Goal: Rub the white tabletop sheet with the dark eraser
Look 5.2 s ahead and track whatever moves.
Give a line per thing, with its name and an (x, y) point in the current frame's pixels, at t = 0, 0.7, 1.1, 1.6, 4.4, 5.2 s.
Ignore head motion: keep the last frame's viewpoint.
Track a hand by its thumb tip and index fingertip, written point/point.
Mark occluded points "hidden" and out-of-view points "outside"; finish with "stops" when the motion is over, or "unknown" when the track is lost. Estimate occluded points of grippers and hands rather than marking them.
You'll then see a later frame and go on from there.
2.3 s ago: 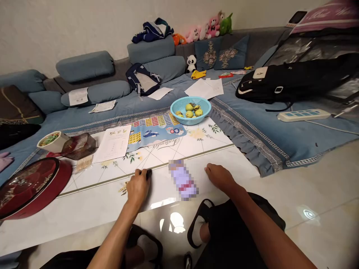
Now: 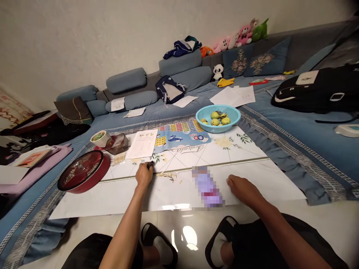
dark eraser cloth: (150, 164) (166, 197) (211, 193) (209, 179) (178, 187) (166, 179)
smartphone: (207, 187) (208, 183) (237, 164) (240, 168) stops
left hand: (151, 167)/(150, 164) (164, 198)/(165, 188) (204, 194)/(209, 188) (203, 182)/(204, 178) unknown
right hand: (229, 178)/(230, 186) (210, 192)/(220, 175) (229, 170)/(248, 160) (213, 194)/(212, 185) (174, 186)/(174, 172) (161, 179)/(165, 169)

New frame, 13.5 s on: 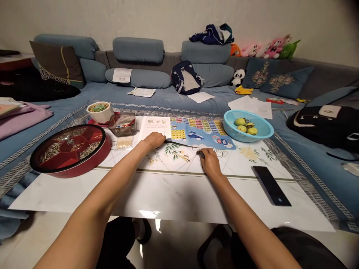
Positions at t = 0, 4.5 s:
dark eraser cloth: (201, 154) (63, 166)
left hand: (162, 142)/(161, 142) (72, 180)/(72, 166)
right hand: (199, 156)/(195, 152) (49, 150)/(51, 143)

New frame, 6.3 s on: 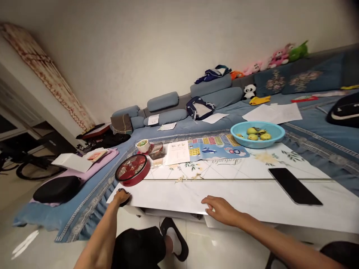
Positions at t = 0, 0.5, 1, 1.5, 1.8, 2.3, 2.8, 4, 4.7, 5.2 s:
dark eraser cloth: (125, 200) (156, 180) (161, 177) (163, 173) (169, 176) (167, 170) (178, 173) (167, 178) (174, 170) (173, 173)
left hand: (129, 193)/(126, 193) (156, 183)/(156, 178) (161, 181)/(162, 174) (163, 177)/(165, 172) (168, 177)/(170, 174) (168, 172)/(170, 168) (175, 172)/(180, 169) (171, 181)/(169, 177) (176, 175)/(177, 170) (176, 177)/(178, 172)
right hand: (210, 210)/(204, 208) (225, 220)/(217, 218) (225, 222)/(218, 221) (223, 219)/(220, 220) (224, 220)/(220, 221) (221, 218)/(218, 219) (221, 220)/(217, 219) (224, 223)/(220, 223) (229, 229)/(219, 224) (229, 230)/(219, 225)

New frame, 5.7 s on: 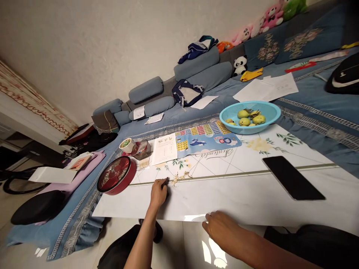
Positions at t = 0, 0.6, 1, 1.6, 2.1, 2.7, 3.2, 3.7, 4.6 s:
dark eraser cloth: (165, 183) (172, 178) (177, 173) (186, 172) (186, 172) (175, 175) (178, 182) (183, 182) (184, 201)
left hand: (159, 185)/(160, 178) (169, 181)/(170, 174) (172, 175)/(175, 169) (184, 172)/(191, 167) (184, 175)/(194, 174) (174, 177)/(182, 171) (178, 188)/(178, 181) (180, 189)/(179, 183) (185, 200)/(179, 192)
right hand: (218, 236)/(208, 231) (212, 235)/(209, 232) (213, 237)/(209, 234) (221, 244)/(210, 236) (223, 243)/(212, 235) stops

